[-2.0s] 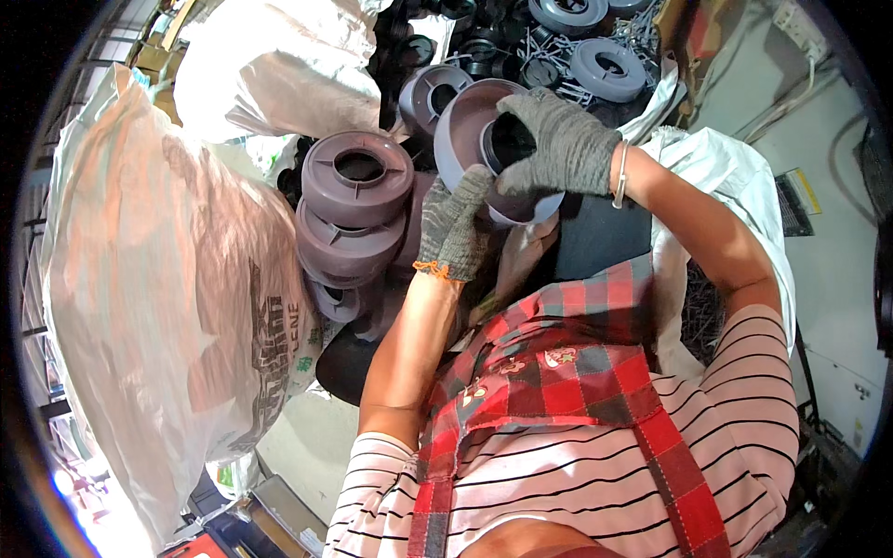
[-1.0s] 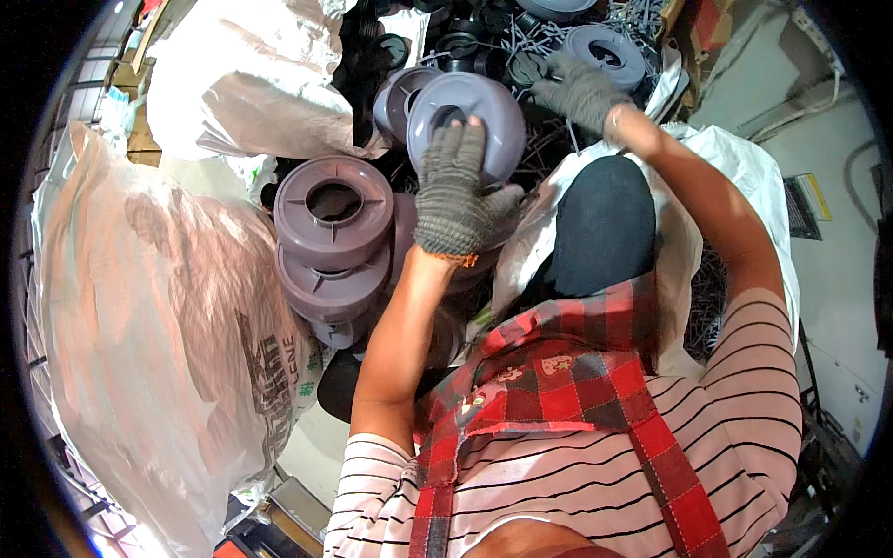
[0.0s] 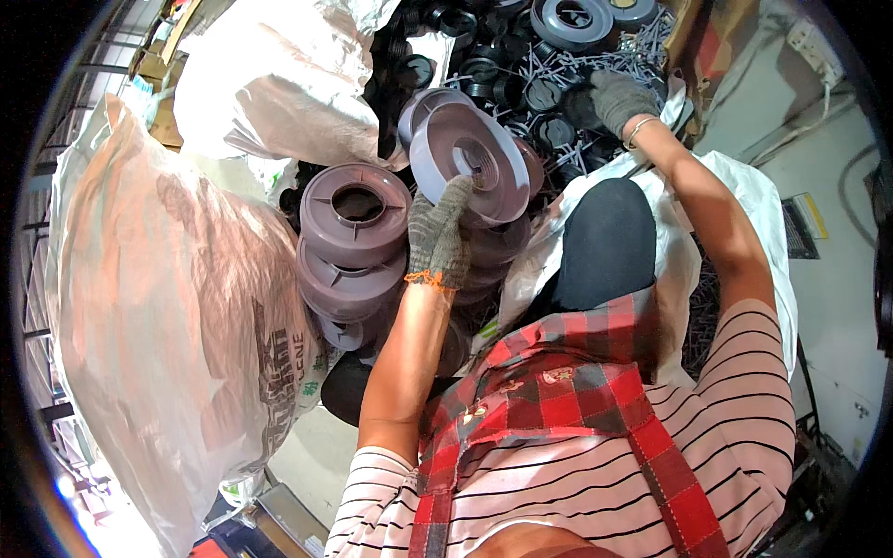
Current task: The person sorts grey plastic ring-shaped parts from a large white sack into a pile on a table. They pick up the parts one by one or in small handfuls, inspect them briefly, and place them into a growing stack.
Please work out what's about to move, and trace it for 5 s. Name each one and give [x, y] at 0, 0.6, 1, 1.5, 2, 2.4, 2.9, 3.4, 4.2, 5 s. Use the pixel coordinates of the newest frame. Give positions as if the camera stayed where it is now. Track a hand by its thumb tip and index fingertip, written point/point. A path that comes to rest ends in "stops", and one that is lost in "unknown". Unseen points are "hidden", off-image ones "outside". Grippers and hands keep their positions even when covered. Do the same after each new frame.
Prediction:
grey plastic ring: [470, 163] [508, 205] [500, 191] [499, 168] [457, 147] [502, 119] stops
grey plastic ring: [571, 18] [571, 18] [571, 18] [571, 18] [569, 7] [536, 50] [471, 129] [409, 193] [481, 233] [503, 210]
grey plastic ring: hidden hidden hidden hidden hidden [567, 44] [560, 137] stops
black plastic cap: [586, 106] [521, 210] [520, 183] [515, 168] [450, 136] hidden hidden hidden hidden hidden
black plastic cap: hidden hidden hidden hidden hidden hidden hidden hidden [505, 215] [520, 198]
left hand: [465, 178]/[465, 165] [480, 219]/[490, 203] [500, 213]/[495, 186] [522, 199]/[490, 166] [488, 191]/[467, 143] [497, 139]/[472, 116] [455, 162]/[451, 151] [440, 214]/[426, 198] [463, 246]/[468, 219] [505, 244]/[495, 214]
right hand: [592, 91]/[596, 85] [550, 234]/[504, 171] [529, 220]/[522, 150] [528, 195]/[527, 181] [559, 38]/[563, 2] [534, 119]/[559, 70] [608, 112]/[609, 104] [623, 125]/[628, 118] [523, 247]/[496, 179] [507, 223]/[523, 166]

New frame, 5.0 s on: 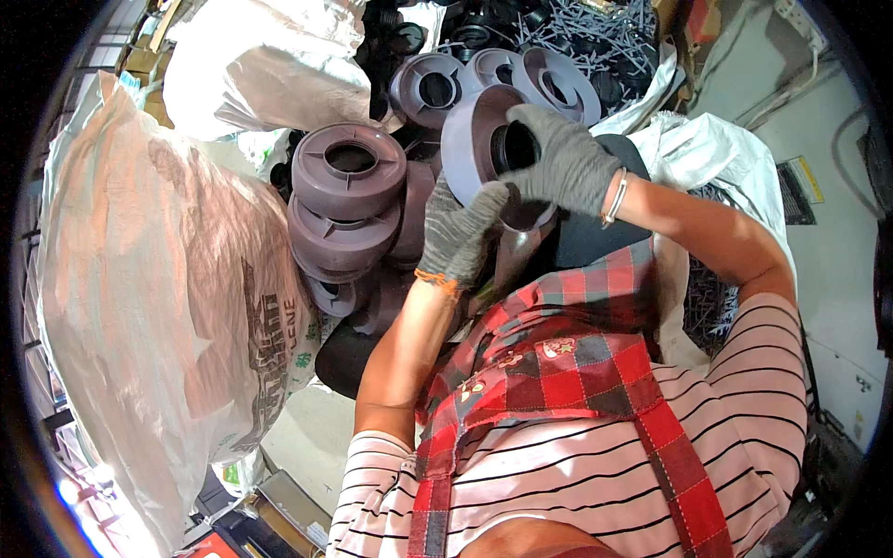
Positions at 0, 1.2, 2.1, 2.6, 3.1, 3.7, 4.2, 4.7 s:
grey plastic ring: [498, 156] [513, 87] stops
grey plastic ring: [558, 86] [494, 108] [479, 186] [466, 182] [421, 91] [402, 124] [488, 27] hidden
grey plastic ring: [349, 169] [349, 169] [349, 169] [349, 169] [349, 169] [359, 167] [181, 99] hidden
grey plastic ring: [343, 233] [343, 233] [343, 233] [343, 233] [343, 233] [343, 233] [305, 169] hidden
grey plastic ring: [328, 265] [328, 265] [328, 265] [328, 265] [328, 265] [328, 265] [249, 258] hidden
grey plastic ring: [336, 292] [336, 292] [336, 292] [336, 292] [333, 282] [330, 271] [254, 246] hidden
black plastic cap: [515, 148] [517, 78] [517, 78] hidden hidden hidden hidden hidden
left hand: [501, 188]/[489, 161] [478, 124]/[474, 117] [459, 205]/[469, 186] [496, 277]/[431, 206] [321, 286]/[289, 290] [344, 287]/[337, 287] [298, 314]/[221, 296] unknown
right hand: [502, 170]/[516, 116] [606, 83]/[611, 73] [514, 212]/[471, 158] [471, 203]/[457, 163] [436, 86]/[413, 72] [403, 133]/[396, 110] [460, 100]/[453, 48] unknown

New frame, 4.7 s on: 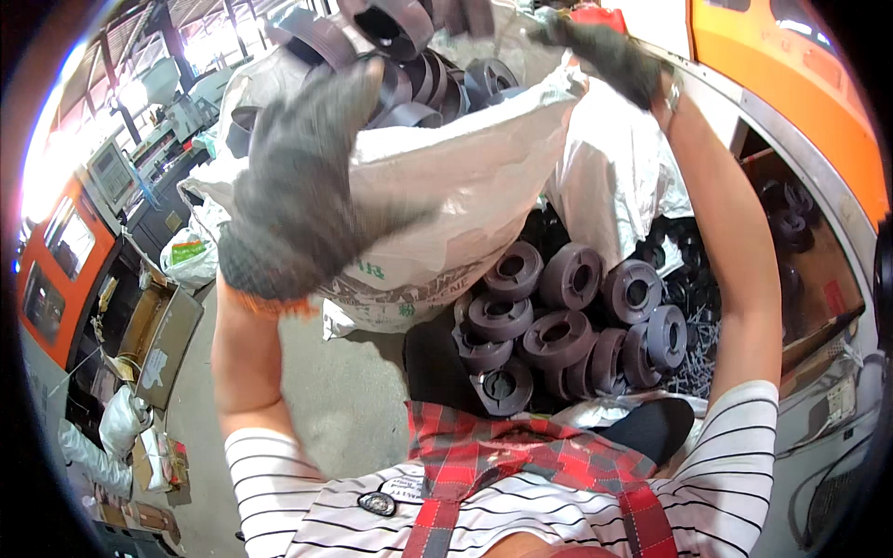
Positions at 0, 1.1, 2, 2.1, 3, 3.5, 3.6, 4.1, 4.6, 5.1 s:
grey plastic ring: [512, 269] [512, 269] [545, 246] [544, 247] hidden hidden hidden hidden hidden hidden
left hand: [392, 159]/[358, 53] [450, 313]/[454, 285] [516, 252]/[528, 254] [524, 251]/[537, 255] [552, 133]/[538, 64] [610, 288]/[600, 283] [617, 291]/[601, 286] [629, 314]/[611, 319] [620, 347]/[610, 337] [748, 191]/[734, 134]
right hand: [541, 78]/[537, 37] [587, 216]/[600, 205] [586, 272]/[576, 268] [590, 273]/[578, 270] [614, 66]/[606, 61] [650, 332]/[670, 330] [639, 341]/[665, 332] [666, 351]/[681, 347] [655, 366]/[681, 351] [782, 192]/[811, 160]

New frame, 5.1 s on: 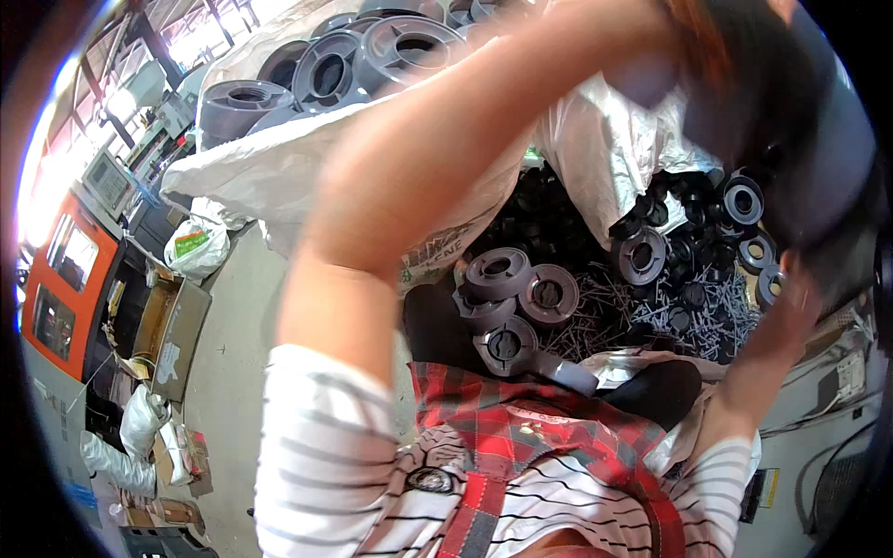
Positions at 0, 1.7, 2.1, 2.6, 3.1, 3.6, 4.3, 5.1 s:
grey plastic ring: [640, 257] [614, 249] [620, 259] [547, 291] [547, 291] [547, 291] [539, 291] [669, 142]
grey plastic ring: [497, 272] [466, 284] [461, 310] [470, 330] [494, 353] [481, 356] hidden hidden
grey plastic ring: [505, 345] [505, 345] [505, 345] [505, 345] [496, 374] hidden hidden hidden
grey plastic ring: [564, 371] [564, 371] [564, 371] [537, 373] [550, 336] [517, 362] [580, 330] [770, 314]
grey plastic ring: [548, 294] [548, 294] [548, 294] [548, 294] [548, 294] [548, 294] [527, 278] [605, 97]
left hand: [723, 130]/[703, 71] [465, 268]/[458, 279] [453, 305]/[447, 306] [461, 321]/[453, 310] [476, 340]/[465, 329] [465, 319]/[453, 341] [518, 277]/[500, 278] [626, 166]/[586, 106]
right hand: [763, 130]/[792, 98] [580, 256]/[607, 238] [595, 279]/[605, 257] [544, 416]/[532, 397] [587, 350]/[579, 342] [540, 365]/[529, 358] [603, 332]/[604, 329] [731, 236]/[738, 221]

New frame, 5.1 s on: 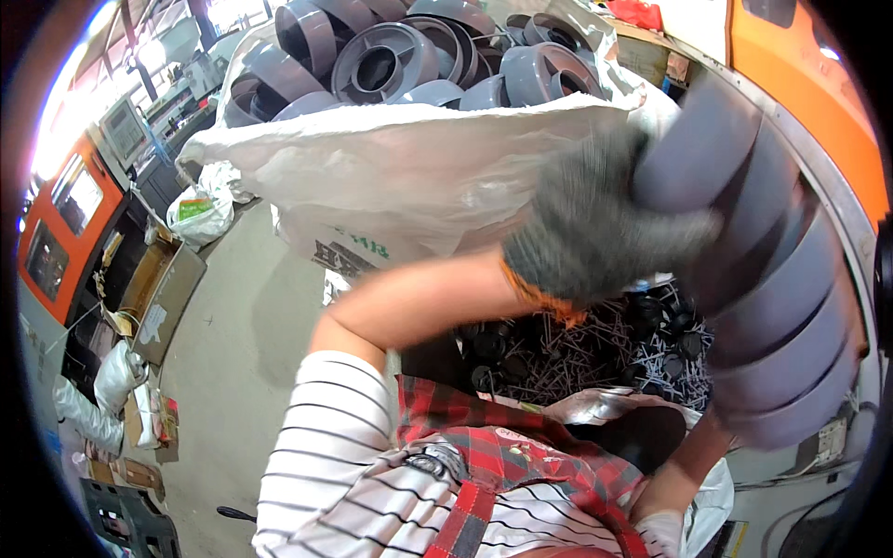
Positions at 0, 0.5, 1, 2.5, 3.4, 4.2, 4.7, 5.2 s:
left hand: [704, 227]/[677, 156] [404, 41]/outside [434, 61]/outside [434, 85]/[449, 8] [399, 82]/[373, 21] [367, 85]/[334, 15] [387, 104]/[392, 3] [400, 91]/[401, 3]
right hand: [768, 311]/[777, 298] outside [577, 16]/[579, 11] [560, 18]/[557, 16] outside outside outside [587, 10]/[584, 3]

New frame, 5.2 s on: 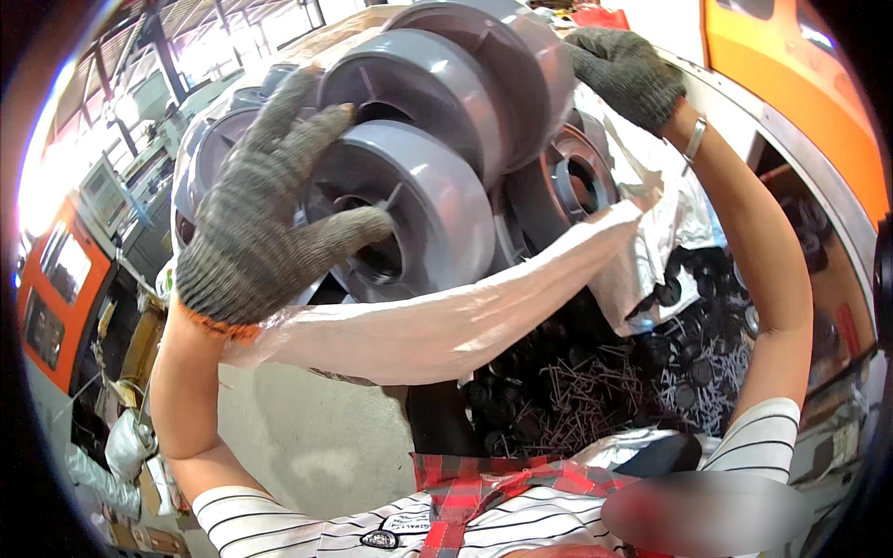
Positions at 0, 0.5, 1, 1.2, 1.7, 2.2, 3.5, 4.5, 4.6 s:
left hand: [368, 226]/[349, 103] [516, 464]/[537, 434] [508, 397]/[512, 376] [522, 393]/[522, 369] [527, 393]/[527, 369] [522, 396]/[522, 376] [512, 397]/[509, 377] stops
right hand: [577, 58]/[571, 47] [629, 417]/[627, 409] [658, 422]/[662, 417] [658, 423]/[664, 422] [665, 430]/[666, 425] [659, 419]/[674, 406] [664, 416]/[672, 410] stops

